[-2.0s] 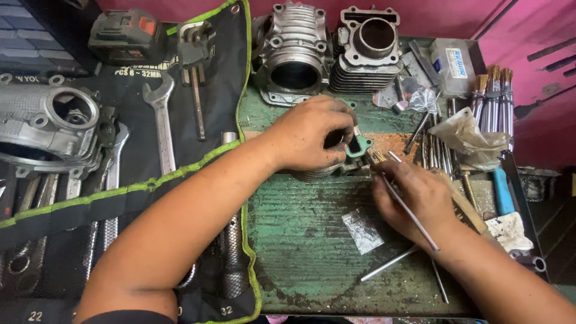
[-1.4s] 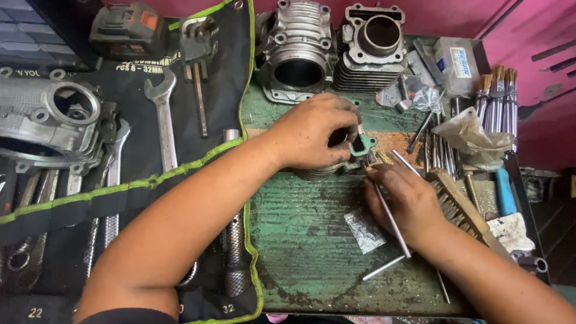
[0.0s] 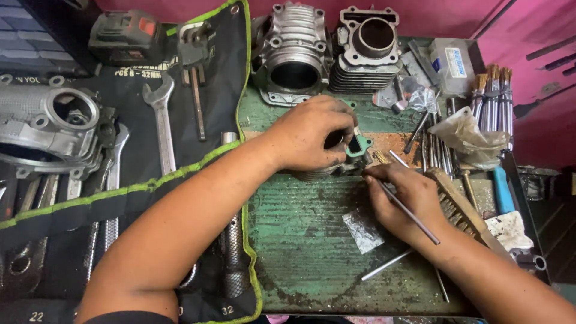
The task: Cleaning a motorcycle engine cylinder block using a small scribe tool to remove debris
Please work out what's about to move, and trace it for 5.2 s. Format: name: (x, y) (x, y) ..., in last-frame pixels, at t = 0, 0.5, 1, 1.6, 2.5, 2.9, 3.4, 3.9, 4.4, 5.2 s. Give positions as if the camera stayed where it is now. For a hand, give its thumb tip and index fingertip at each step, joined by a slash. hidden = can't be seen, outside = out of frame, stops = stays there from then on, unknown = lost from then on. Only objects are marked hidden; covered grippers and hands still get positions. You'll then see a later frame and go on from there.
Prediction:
thin metal-handled scribe brush: (401, 206) (414, 204) (396, 217) (413, 216) (424, 204) (406, 221) (393, 223) (397, 223) (399, 225) (402, 226)
left hand: (344, 150)/(342, 141) (344, 151)/(343, 141) (345, 150)/(342, 140) (350, 153)/(334, 121) (357, 165)/(348, 120) (352, 160)/(356, 118) (354, 156)/(354, 125) stops
right hand: (369, 181)/(366, 176) (374, 179)/(371, 178) (364, 193)/(361, 191) (390, 179)/(390, 173) (389, 175)/(392, 168) (368, 191)/(372, 187) (366, 194)/(365, 190) (365, 193)/(368, 188) (373, 195)/(374, 187) (364, 196)/(363, 190)

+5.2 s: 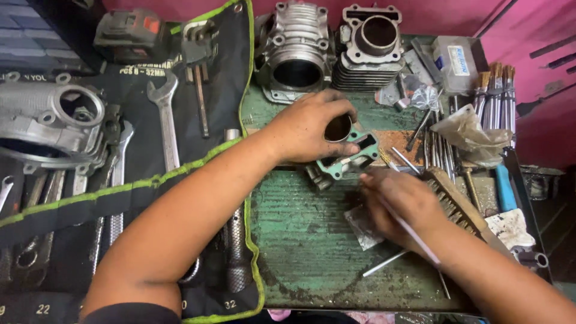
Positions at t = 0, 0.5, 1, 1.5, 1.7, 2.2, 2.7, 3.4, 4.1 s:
right hand: (365, 193)/(364, 186) (359, 195)/(358, 196) (365, 185)/(365, 184) (369, 190)/(368, 181) (366, 193)/(362, 188) (375, 186)/(373, 174) (362, 188)/(360, 183) (361, 194)/(357, 190) (357, 194)/(353, 190)

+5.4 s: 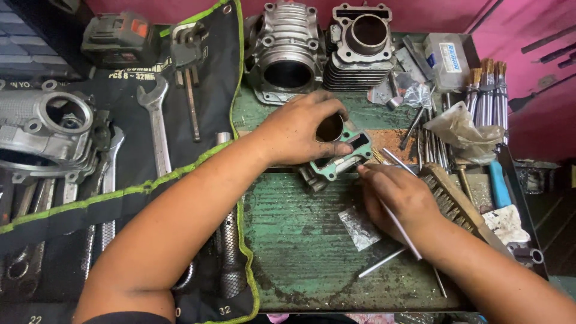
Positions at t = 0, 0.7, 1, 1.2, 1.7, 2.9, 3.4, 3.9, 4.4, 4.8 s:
thin metal-handled scribe brush: (391, 214) (396, 218) (375, 226) (391, 217) (413, 214) (407, 193) (408, 201) (405, 202) (389, 213) (400, 195)
left hand: (351, 153)/(346, 118) (351, 152)/(346, 119) (352, 152)/(347, 117) (351, 152)/(346, 118) (381, 174)/(352, 103) (318, 188)/(356, 110) (348, 196)/(362, 117) (329, 187)/(362, 120) (323, 185)/(361, 124) (328, 189)/(361, 112)
right hand: (365, 187)/(361, 178) (362, 184)/(360, 178) (344, 200)/(342, 193) (357, 192)/(357, 183) (377, 190)/(381, 182) (375, 168)/(373, 158) (373, 177)/(368, 166) (365, 178)/(364, 171) (352, 190)/(350, 185) (352, 175)/(352, 168)

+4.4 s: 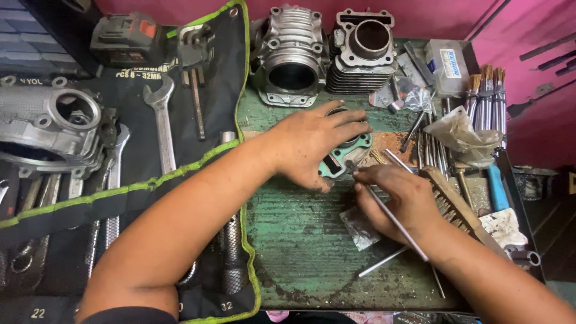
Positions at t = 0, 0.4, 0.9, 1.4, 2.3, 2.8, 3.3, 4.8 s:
thin metal-handled scribe brush: (390, 214) (401, 196) (415, 193) (396, 208) (426, 174) (432, 178) (416, 186) (481, 130)
left hand: (325, 185)/(365, 126) (330, 189)/(365, 115) (330, 180)/(359, 108) (332, 180)/(362, 107) (332, 180)/(363, 109) (332, 181)/(364, 110) (330, 182)/(363, 110) (325, 173)/(354, 103)
right hand: (354, 191)/(352, 185) (354, 176)/(355, 169) (367, 178)/(368, 169) (356, 191)/(354, 183) (387, 159)/(380, 154) (379, 154)/(380, 153) (362, 173)/(361, 172) (421, 116)/(420, 119)

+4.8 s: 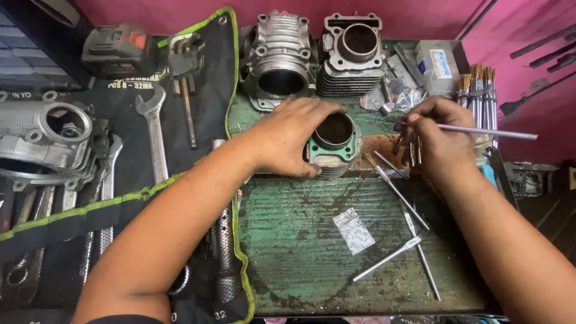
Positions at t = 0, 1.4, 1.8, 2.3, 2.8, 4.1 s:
thin metal-handled scribe brush: (468, 130) (427, 161) (431, 156) (423, 161) (424, 160) (431, 154)
left hand: (316, 179)/(341, 109) (305, 178)/(339, 113) (328, 187)/(341, 112) (335, 168)/(333, 109) (331, 165)/(335, 110) (337, 185)/(335, 118)
right hand: (410, 118)/(408, 121) (373, 156)/(379, 158) (376, 148)/(380, 150) (373, 154)/(374, 155) (370, 156)/(376, 154) (377, 164)/(381, 155)

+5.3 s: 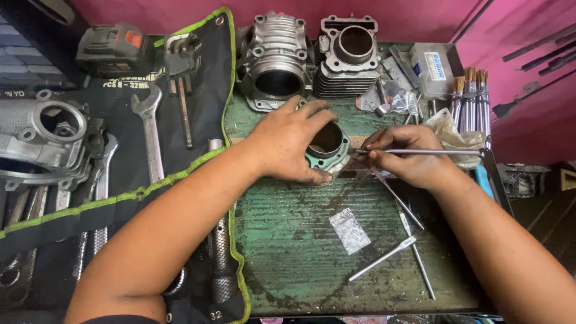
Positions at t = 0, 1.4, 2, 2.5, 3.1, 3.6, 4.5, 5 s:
thin metal-handled scribe brush: (419, 151) (416, 163) (418, 158) (416, 178) (418, 164) (419, 162) (416, 171) (418, 170)
right hand: (371, 156)/(379, 153) (365, 163)/(375, 162) (367, 155)/(376, 157) (359, 175)/(368, 174) (367, 163)/(375, 160) (366, 168)/(375, 165) stops

